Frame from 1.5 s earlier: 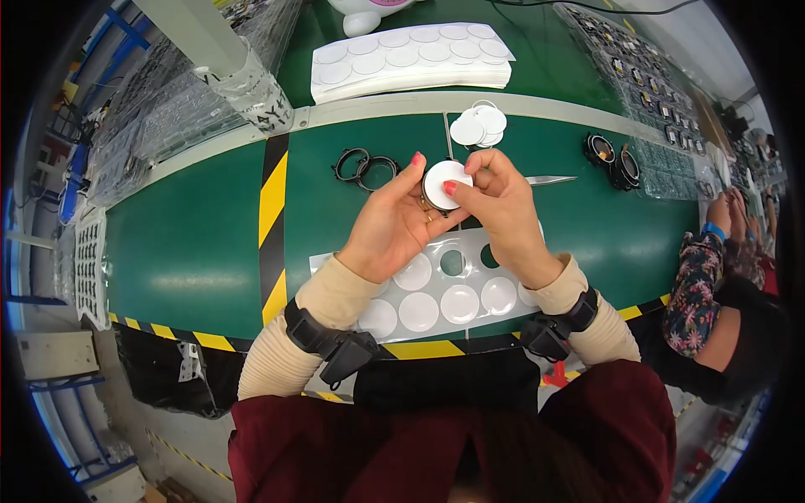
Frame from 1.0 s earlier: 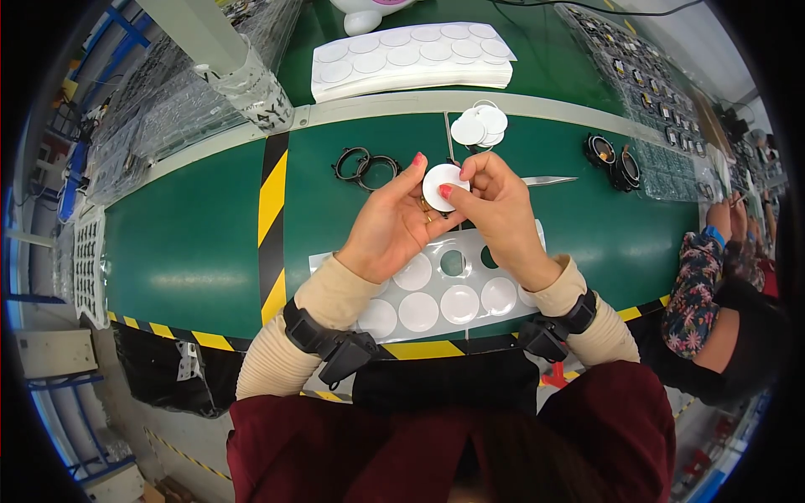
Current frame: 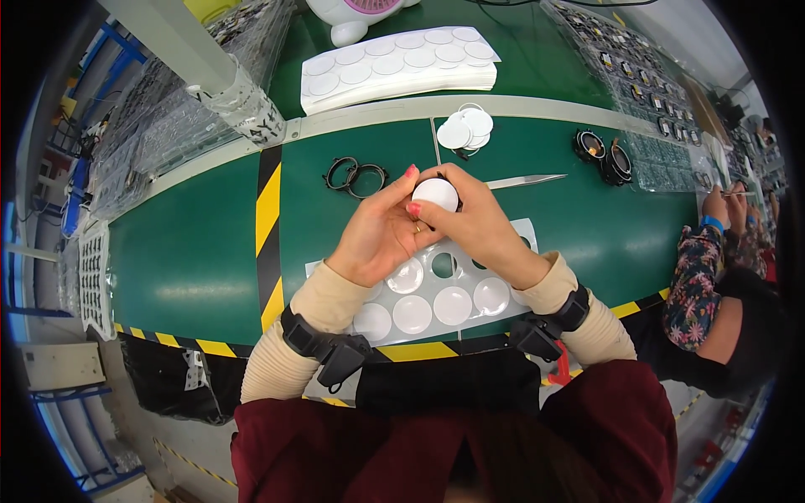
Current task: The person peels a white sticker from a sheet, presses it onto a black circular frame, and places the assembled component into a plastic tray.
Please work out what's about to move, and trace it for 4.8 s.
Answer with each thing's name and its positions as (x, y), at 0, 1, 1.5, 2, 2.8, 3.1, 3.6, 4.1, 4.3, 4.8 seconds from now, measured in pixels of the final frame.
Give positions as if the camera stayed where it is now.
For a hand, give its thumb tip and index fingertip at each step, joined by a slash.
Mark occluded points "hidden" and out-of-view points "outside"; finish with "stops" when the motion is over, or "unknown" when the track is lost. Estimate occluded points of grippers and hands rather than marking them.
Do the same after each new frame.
black circular frame: (436, 200) (428, 188) (424, 178) (553, 203) (570, 228) stops
black circular frame: (341, 174) (341, 174) (341, 174) (341, 174) (341, 174) (341, 174) (361, 158) (423, 195) stops
round white sticker: (435, 200) (424, 189) (465, 128) stops
round white sticker: (404, 275) (404, 275) (404, 275) (404, 275) (400, 285) (402, 258) (447, 173) (432, 185) (429, 192) (427, 197)
left hand: (406, 169)/(439, 178) (399, 161)/(425, 168) (401, 163)/(414, 181) (416, 180)/(436, 189) (378, 293)/(361, 274) (341, 222)/(339, 212) (343, 165)/(351, 160) (396, 165)/(432, 174) stops
right hand: (417, 205)/(414, 185) (440, 183)/(442, 154) (472, 136)/(479, 118) (541, 218)/(560, 183) (397, 298)/(370, 267) (408, 270)/(405, 258) (448, 183)/(430, 169) (439, 189)/(437, 190) (433, 193)/(440, 178) (429, 200)/(444, 183)

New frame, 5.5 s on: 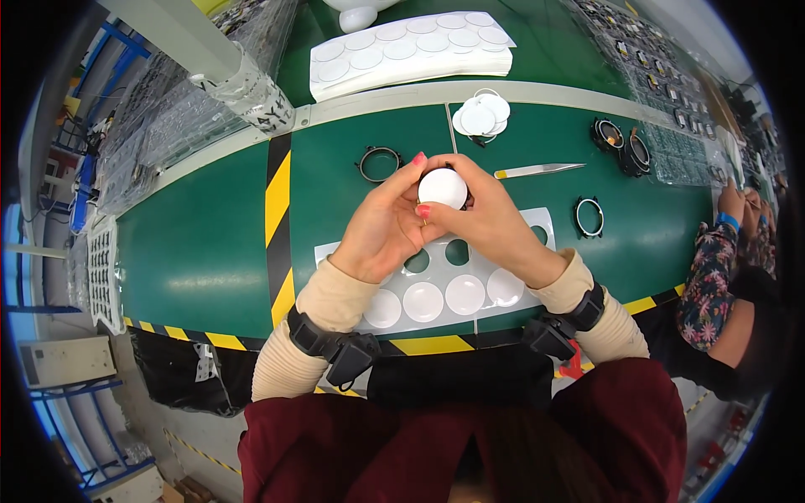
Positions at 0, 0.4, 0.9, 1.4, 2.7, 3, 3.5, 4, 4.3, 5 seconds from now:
black circular frame: (444, 190) (447, 191) (447, 197) (442, 183) (597, 213) (592, 232) stops
round white sticker: (443, 190) (445, 191) (446, 197) (440, 185) (476, 113) (476, 113) (476, 113) (476, 113) hidden hidden
round white sticker: (545, 290) (545, 290) (545, 290) (545, 290) (545, 290) (545, 290) (500, 281) (540, 263) (379, 206) (458, 135)
sheet of round white stickers: (440, 278) (440, 278) (440, 278) (440, 278) (440, 278) (440, 278) (401, 275) stops
left hand: (414, 157)/(447, 167) (414, 159)/(447, 167) (419, 163)/(450, 175) (414, 154)/(445, 158) (443, 181)/(468, 186) (444, 182)/(468, 186) (402, 276)/(388, 252) (388, 222)/(383, 206) (347, 164)/(340, 154) (368, 151)/(398, 142)
right hand: (426, 188)/(425, 175) (431, 192)/(424, 181) (430, 196)/(424, 176) (442, 185)/(446, 150) (601, 239)/(601, 191) (598, 252)/(586, 210) (504, 305)/(481, 268) (518, 267)/(521, 243) (390, 203)/(391, 179) (437, 139)/(427, 141)

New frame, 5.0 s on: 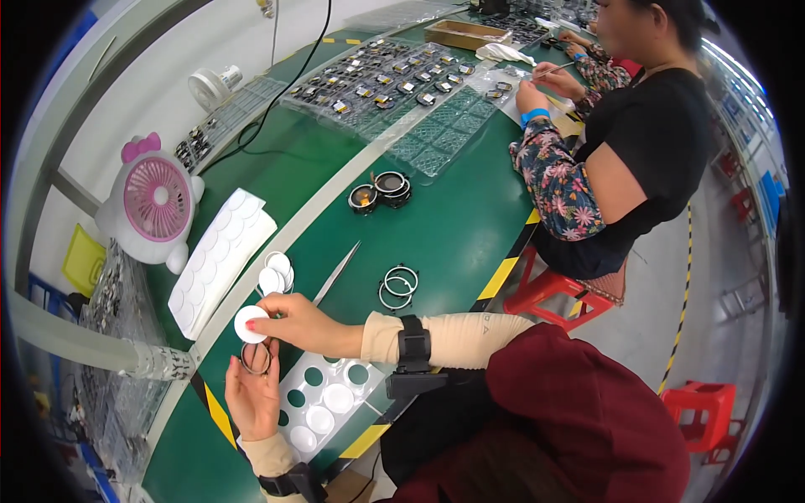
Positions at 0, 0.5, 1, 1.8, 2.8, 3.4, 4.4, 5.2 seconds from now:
black circular frame: (255, 357) (267, 352) (273, 353) (278, 357) (267, 352) (289, 361) (397, 273) (386, 253)
round white sticker: (252, 323) (268, 346) (276, 350) (280, 356) (265, 356) (272, 284) stops
sheet of round white stickers: (314, 402) (314, 402) (314, 402) (314, 402) (314, 402) (314, 402) (314, 402) (305, 421)
left hand: (234, 358)/(245, 340) (238, 351)/(263, 332) (249, 348)/(267, 338) (250, 351)/(270, 340) (244, 351)/(259, 351) (268, 357)/(285, 350) (274, 351)/(297, 337) outside
right hand: (252, 328)/(253, 330) (272, 346)/(274, 345) (277, 350)/(272, 330) (267, 349)/(267, 343) (276, 349)/(265, 337) (310, 360)/(268, 336) (419, 290)/(378, 258) (347, 355)/(330, 346)

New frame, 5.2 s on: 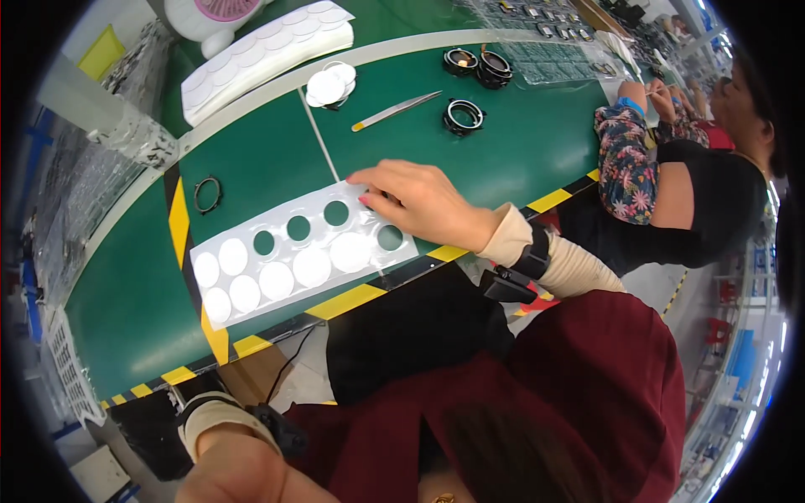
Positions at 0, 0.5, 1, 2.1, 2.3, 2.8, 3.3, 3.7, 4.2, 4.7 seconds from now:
black circular frame: (208, 194) (208, 194) (208, 194) (208, 194) (208, 194) (227, 166) (281, 148) (293, 157) (293, 158) (290, 163)
round white sticker: (233, 257) (233, 257) (233, 257) (233, 257) (282, 238) (260, 142) (283, 122) (278, 144) (280, 151) (277, 159)
sheet of round white stickers: (287, 254) (291, 247) hidden (361, 218) (357, 225) (330, 222) stops
left hand: outside outside outside/(488, 495) (316, 280)/(284, 244) (307, 274)/(283, 244) (217, 165)/(218, 148) (255, 137)/(291, 131) (262, 139)/(295, 142) (263, 142)/(293, 142) (264, 139)/(289, 136)
right hand: (375, 194)/(362, 174) (371, 186)/(361, 175) (376, 181)/(368, 169) (307, 216)/(275, 203) (316, 234)/(284, 225) (282, 156)/(272, 148) (302, 130)/(294, 134) (293, 154)/(301, 134) (293, 160)/(301, 142) (287, 145)/(289, 153)

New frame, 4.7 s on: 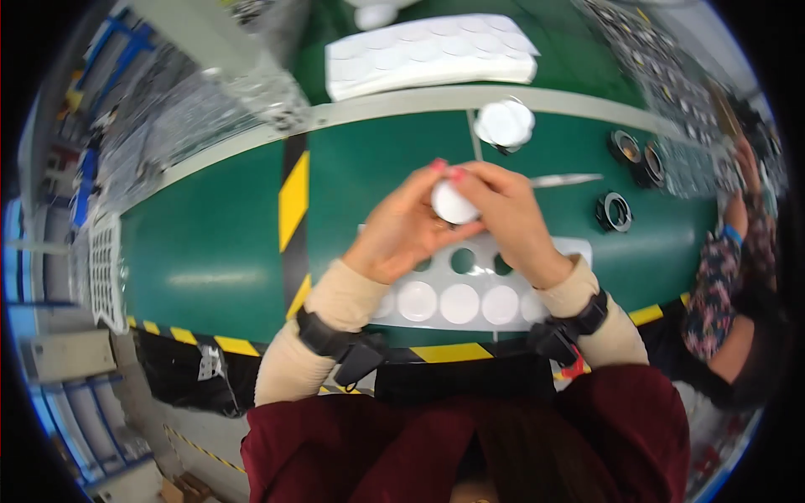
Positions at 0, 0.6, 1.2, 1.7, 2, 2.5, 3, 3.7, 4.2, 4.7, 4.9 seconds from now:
black circular frame: (457, 200) (486, 196) (484, 194) (462, 187) (440, 181) (485, 223) (619, 215) (608, 213) stops
round white sticker: (455, 200) (486, 196) (484, 194) (461, 187) (465, 172) (514, 129) stops
left hand: (439, 163)/(463, 170) (461, 160)/(487, 176) (460, 161)/(486, 174) (440, 156)/(468, 167) (416, 161)/(438, 181) (457, 189)/(486, 208) (465, 209)/(490, 217) (455, 212)/(474, 213) unknown
right hand: (458, 179)/(454, 185) (475, 184)/(469, 176) (474, 196)/(467, 170) (473, 188)/(474, 155) (493, 171)/(495, 160) (487, 243)/(492, 193) (605, 234)/(618, 190) (590, 233)/(612, 190) stops

